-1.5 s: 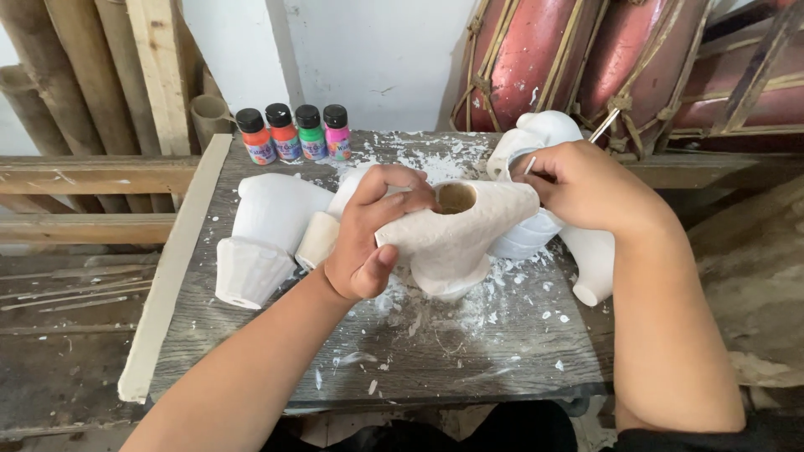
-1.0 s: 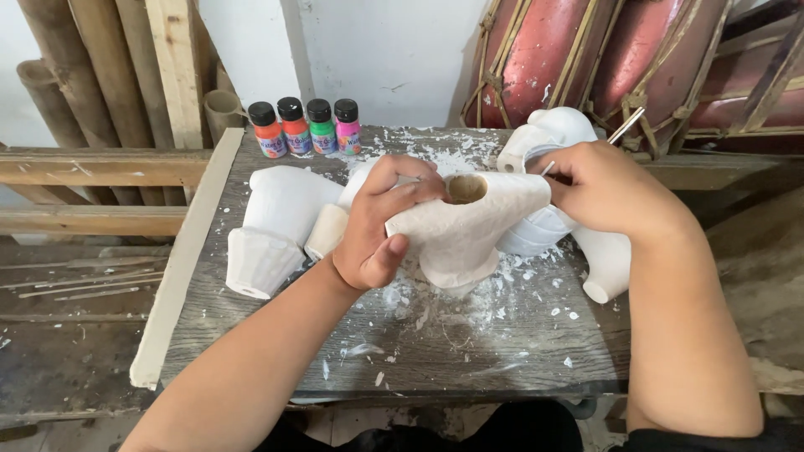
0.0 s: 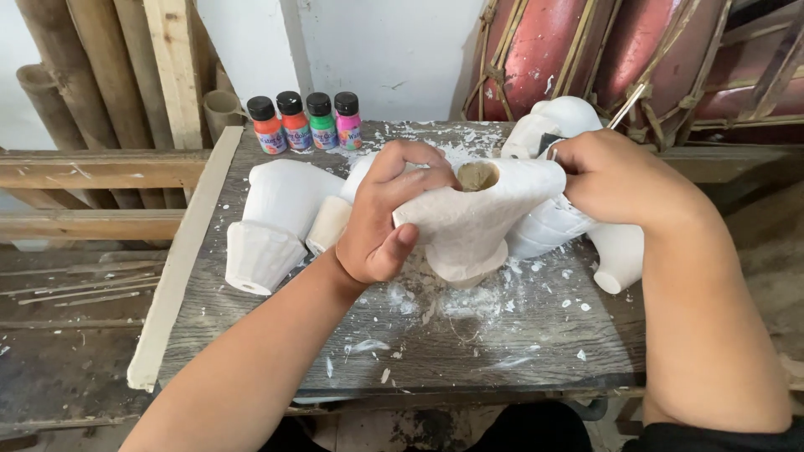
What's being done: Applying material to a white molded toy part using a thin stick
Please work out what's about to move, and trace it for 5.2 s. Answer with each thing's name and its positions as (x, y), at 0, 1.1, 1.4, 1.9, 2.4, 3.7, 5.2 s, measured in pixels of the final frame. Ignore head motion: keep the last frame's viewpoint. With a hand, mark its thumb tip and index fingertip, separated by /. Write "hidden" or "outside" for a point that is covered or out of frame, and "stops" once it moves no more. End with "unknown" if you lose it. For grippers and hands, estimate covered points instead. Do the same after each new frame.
thin white brush stick: (550, 154) (565, 159) (567, 158) (565, 167) (572, 169) (556, 161) (640, 115)
white plastic cup: (550, 212) (550, 209) (550, 209) (550, 208) (552, 208) (545, 204) (563, 178)
left hand: (407, 228)/(459, 192) (413, 229)/(462, 190) (417, 229)/(463, 193) (417, 233)/(465, 191) (417, 231)/(464, 194) (415, 232)/(462, 193) (398, 213)/(448, 182)
right hand: (571, 191)/(556, 200) (564, 175)/(548, 176) (565, 174)/(548, 178) (570, 184)/(552, 188) (575, 184)/(563, 192) (555, 179)/(532, 179) (750, 70)/(700, 76)

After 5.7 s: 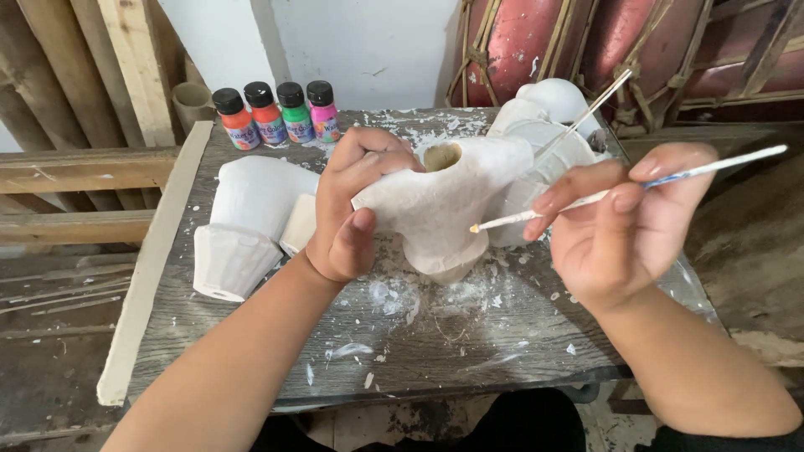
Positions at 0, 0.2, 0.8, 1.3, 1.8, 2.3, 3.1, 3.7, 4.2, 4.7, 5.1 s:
thin white brush stick: (628, 190) (601, 219) (587, 237) (637, 226) (621, 234) (604, 241) (570, 273) (577, 277) (634, 237) (579, 217) (592, 166)
left hand: (359, 212)/(422, 179) (348, 205)/(417, 174) (356, 192)/(416, 172) stops
right hand: (621, 188)/(638, 180) (588, 216)/(611, 215) (563, 234)/(594, 241) (616, 215)/(635, 216) (593, 221)/(620, 224) (580, 231)/(602, 233) (535, 258)/(573, 262) (535, 264)/(574, 264) (613, 232)/(636, 224) (522, 223)/(567, 211) (539, 178)/(579, 167)

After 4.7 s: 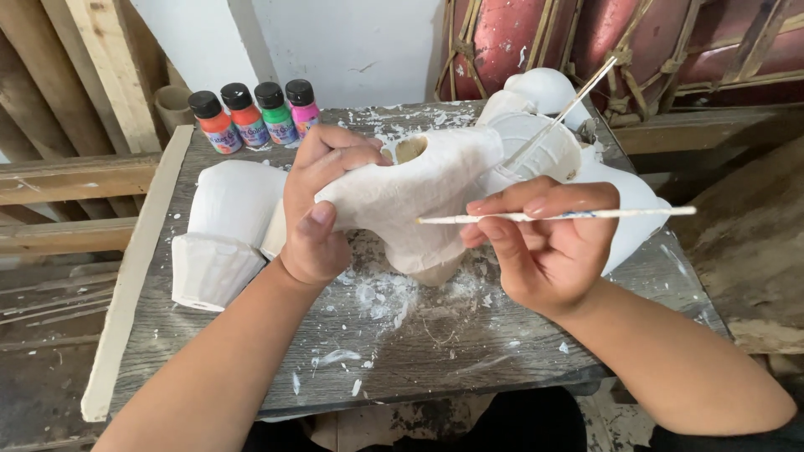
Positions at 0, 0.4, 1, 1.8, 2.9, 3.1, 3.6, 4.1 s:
thin white brush stick: (555, 216) (567, 161) (553, 252) (553, 266) (569, 253) (589, 254) (600, 259) (613, 244)
right hand: (497, 224)/(542, 210) (513, 176)/(554, 162) (486, 248)/(536, 238) (495, 233)/(526, 253) (516, 211)/(543, 234) (535, 211)/(569, 231) (545, 212)/(579, 241) (555, 201)/(594, 230)

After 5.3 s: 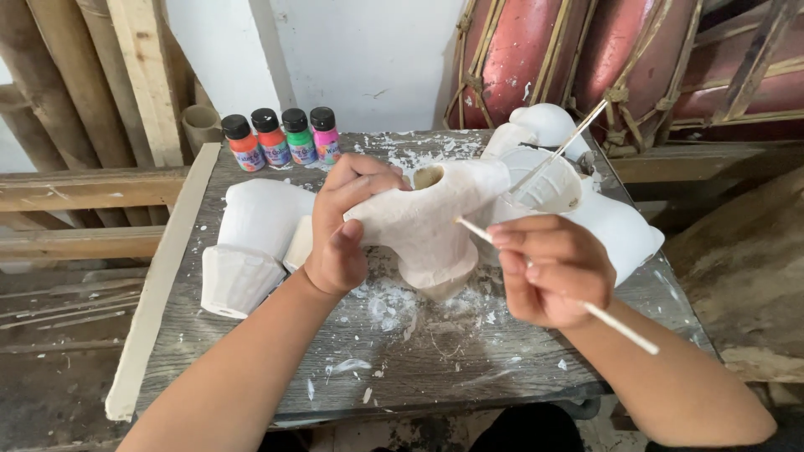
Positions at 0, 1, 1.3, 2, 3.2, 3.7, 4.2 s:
white molded toy torso: (430, 222) (429, 215) (430, 217) (430, 214) (459, 240) stops
thin white brush stick: (555, 284) (604, 245) (558, 287) (551, 147) (533, 192) (532, 200) (530, 192)
left hand: (350, 228)/(407, 193) (344, 221)/(403, 190) (346, 224)/(406, 191) (347, 219)/(411, 185) (389, 273)/(443, 222) stops
right hand: (513, 255)/(528, 278) (551, 214)/(579, 231) (505, 260)/(530, 280) (543, 138)/(564, 127) (537, 211)/(549, 221) (545, 226)/(544, 226) (532, 218)/(516, 208)

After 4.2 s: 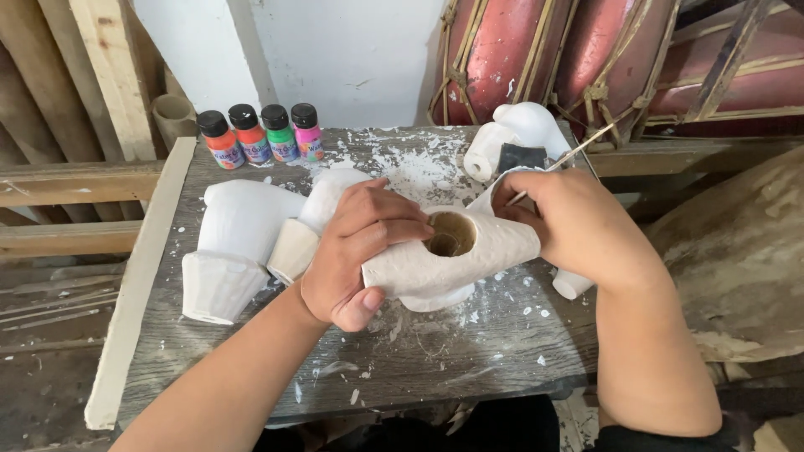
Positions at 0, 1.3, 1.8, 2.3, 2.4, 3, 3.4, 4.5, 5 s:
white molded toy torso: (446, 256) (443, 256) (433, 246) (421, 226) (422, 226) (418, 218) stops
thin white brush stick: (514, 201) (518, 208) (539, 178) (627, 135) (611, 143) (541, 243) (530, 246) (581, 261) (522, 270)
left hand: (376, 294)/(428, 239) (375, 292)/(422, 239) (358, 265)/(410, 218) (335, 229)/(385, 193) (354, 234)/(385, 194) (365, 209)/(384, 189) (335, 215)/(381, 190) (326, 202)/(382, 189) (334, 194)/(382, 188)
right hand: (516, 226)/(500, 216) (520, 237)/(518, 229) (527, 192)/(522, 184) (668, 123)/(686, 109) (658, 126)/(666, 114) (572, 235)/(562, 230) (554, 239)/(546, 237) (556, 244)/(615, 244) (464, 258)/(468, 251)

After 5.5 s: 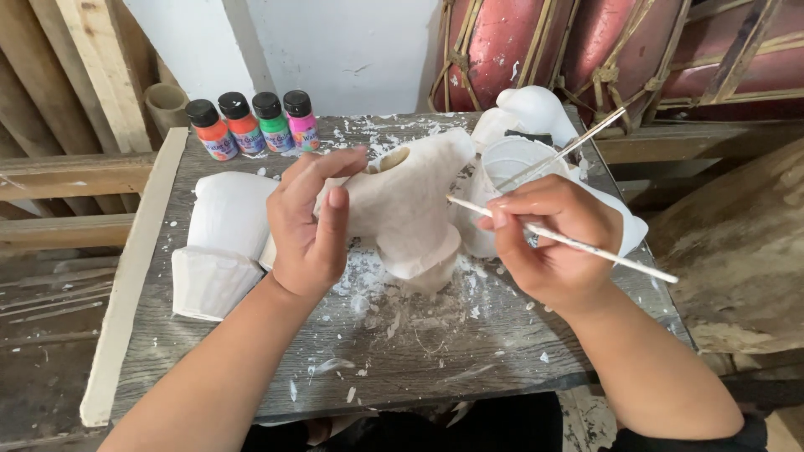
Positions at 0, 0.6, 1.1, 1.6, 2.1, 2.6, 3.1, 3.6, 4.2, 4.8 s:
thin white brush stick: (562, 239) (578, 199) (604, 229) (512, 293) (500, 297) (500, 304) (503, 300) (510, 297) (544, 275) (555, 276)
left hand: (334, 189)/(363, 158) (311, 192)/(371, 172) (370, 189)/(371, 183) (364, 190)/(377, 182) (362, 192)/(377, 188) (363, 194)/(379, 191) (357, 186)/(375, 186) stops
right hand: (497, 209)/(500, 213) (555, 163)/(565, 146) (583, 213)/(581, 162) (458, 258)/(451, 257) (456, 263)/(436, 255) (453, 268)/(439, 265) (454, 264)/(442, 261) (460, 254)/(447, 261) (498, 233)/(480, 240) (505, 234)/(488, 230)

